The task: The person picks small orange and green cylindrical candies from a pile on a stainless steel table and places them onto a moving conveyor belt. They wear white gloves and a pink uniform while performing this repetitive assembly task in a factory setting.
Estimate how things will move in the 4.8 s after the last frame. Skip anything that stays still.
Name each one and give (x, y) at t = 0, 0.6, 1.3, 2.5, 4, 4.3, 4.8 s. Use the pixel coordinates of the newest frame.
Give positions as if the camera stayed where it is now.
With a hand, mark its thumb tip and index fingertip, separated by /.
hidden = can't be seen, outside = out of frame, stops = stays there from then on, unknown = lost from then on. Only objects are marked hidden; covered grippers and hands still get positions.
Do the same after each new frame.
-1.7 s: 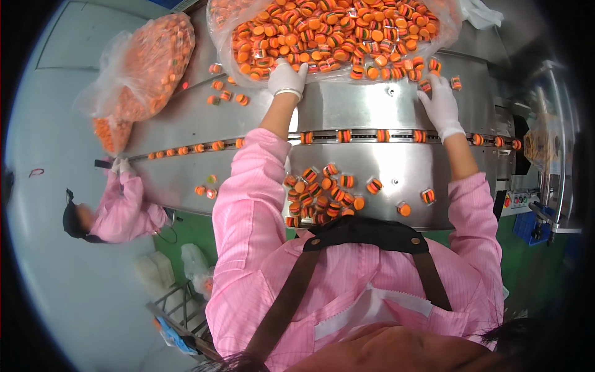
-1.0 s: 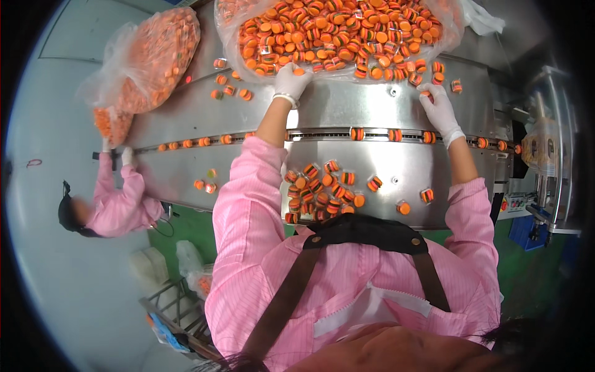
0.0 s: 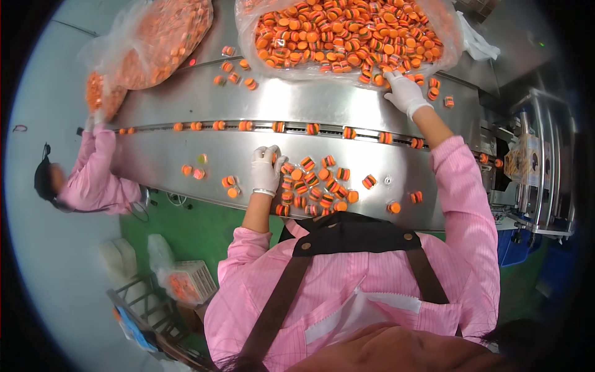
orange striped candy: (274, 156) (260, 172) (269, 173) (279, 156) (261, 165) (301, 136) (482, 142)
orange striped candy: hidden (384, 114) (366, 193) stops
orange striped candy: hidden hidden hidden (427, 50) (378, 85) (365, 134) (389, 141)
left hand: (282, 158)/(273, 146) (279, 163)/(271, 146) (280, 162)/(272, 150) (278, 163)/(270, 151) (277, 161)/(267, 154) (307, 142)/(306, 132) (354, 99)/(361, 90)
right hand: (390, 95)/(388, 77) (384, 120)/(382, 114) (399, 110)/(399, 102) (420, 51)/(424, 45) (375, 92)/(379, 83) (368, 139)/(368, 131) (393, 146)/(394, 139)

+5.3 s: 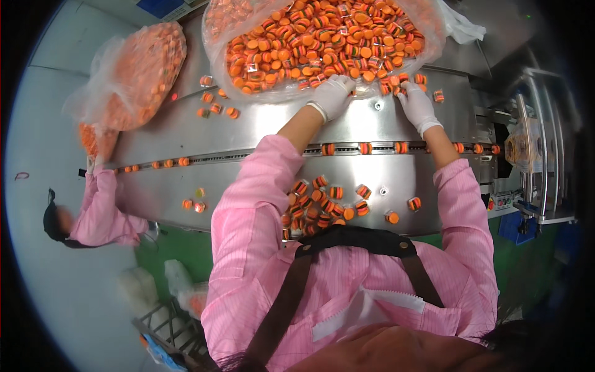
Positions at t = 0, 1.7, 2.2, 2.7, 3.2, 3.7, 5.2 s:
orange striped candy: (352, 91) (332, 148) hidden hidden hidden hidden hidden
orange striped candy: hidden (292, 110) (247, 171) (250, 171) (251, 170) stops
orange striped candy: hidden hidden (345, 148) (379, 173) (379, 173) hidden hidden
orange striped candy: hidden hidden hidden hidden hidden (349, 118) (299, 150)
left hand: (347, 98)/(349, 90) (291, 109)/(291, 101) (240, 172)/(240, 166) (244, 172)/(243, 166) (246, 171)/(245, 166) stops
right hand: (399, 95)/(404, 88) (359, 97)/(354, 86) (353, 140)/(355, 130) (381, 135)/(379, 124) (388, 97)/(385, 85) (346, 126)/(350, 114) (300, 154)/(298, 147)

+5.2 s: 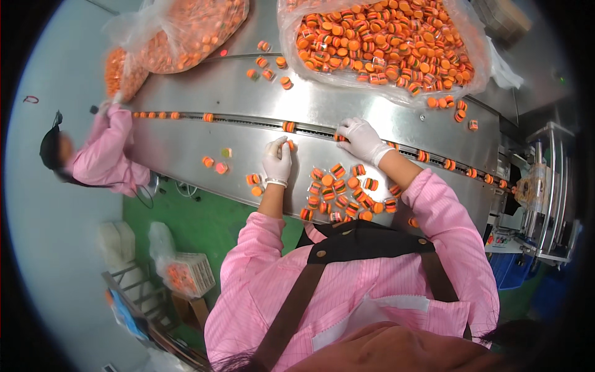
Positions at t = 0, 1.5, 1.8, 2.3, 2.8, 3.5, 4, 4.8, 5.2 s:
orange striped candy: (340, 138) (416, 155) hidden hidden hidden hidden hidden hidden hidden
orange striped candy: hidden hidden (390, 78) (372, 142) (398, 150) hidden hidden hidden hidden
orange striped candy: hidden hidden hidden hidden hidden hidden hidden (398, 76) (397, 153)
right hand: (342, 141)/(342, 134) (384, 72)/(399, 66) (382, 78)/(389, 74) (371, 139)/(373, 129) (367, 64)/(388, 56) (388, 133)/(384, 125) (404, 147)/(399, 138) (396, 79)/(400, 69) (399, 157)/(391, 150)

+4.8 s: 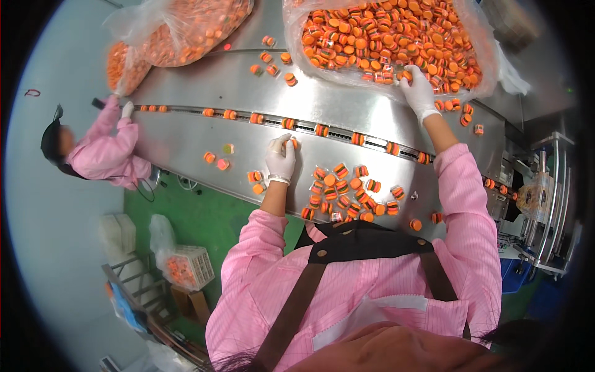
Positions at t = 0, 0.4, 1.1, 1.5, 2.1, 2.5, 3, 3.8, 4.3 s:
orange striped candy: (295, 143) (295, 143) (296, 143) (295, 144) (294, 142) (323, 132) (339, 135) (339, 135) hidden
orange striped candy: (405, 76) (401, 155) (397, 181) stops
orange striped candy: hidden hidden hidden hidden hidden (397, 72) (428, 130) (430, 153) (421, 153)
left hand: (289, 142)/(289, 137) (289, 142)/(290, 136) (290, 143)/(290, 137) (290, 143)/(290, 137) (289, 141)/(289, 136) (319, 125)/(319, 125) (354, 98)/(351, 89) (362, 80)/(364, 74) (361, 80)/(365, 70)
right hand: (403, 80)/(408, 70) (403, 159)/(395, 151) (402, 74)/(397, 63) (399, 68)/(395, 63) (403, 69)/(398, 63) (399, 71)/(395, 63) (436, 132)/(425, 117) (438, 156)/(430, 140) (425, 151)/(422, 147)

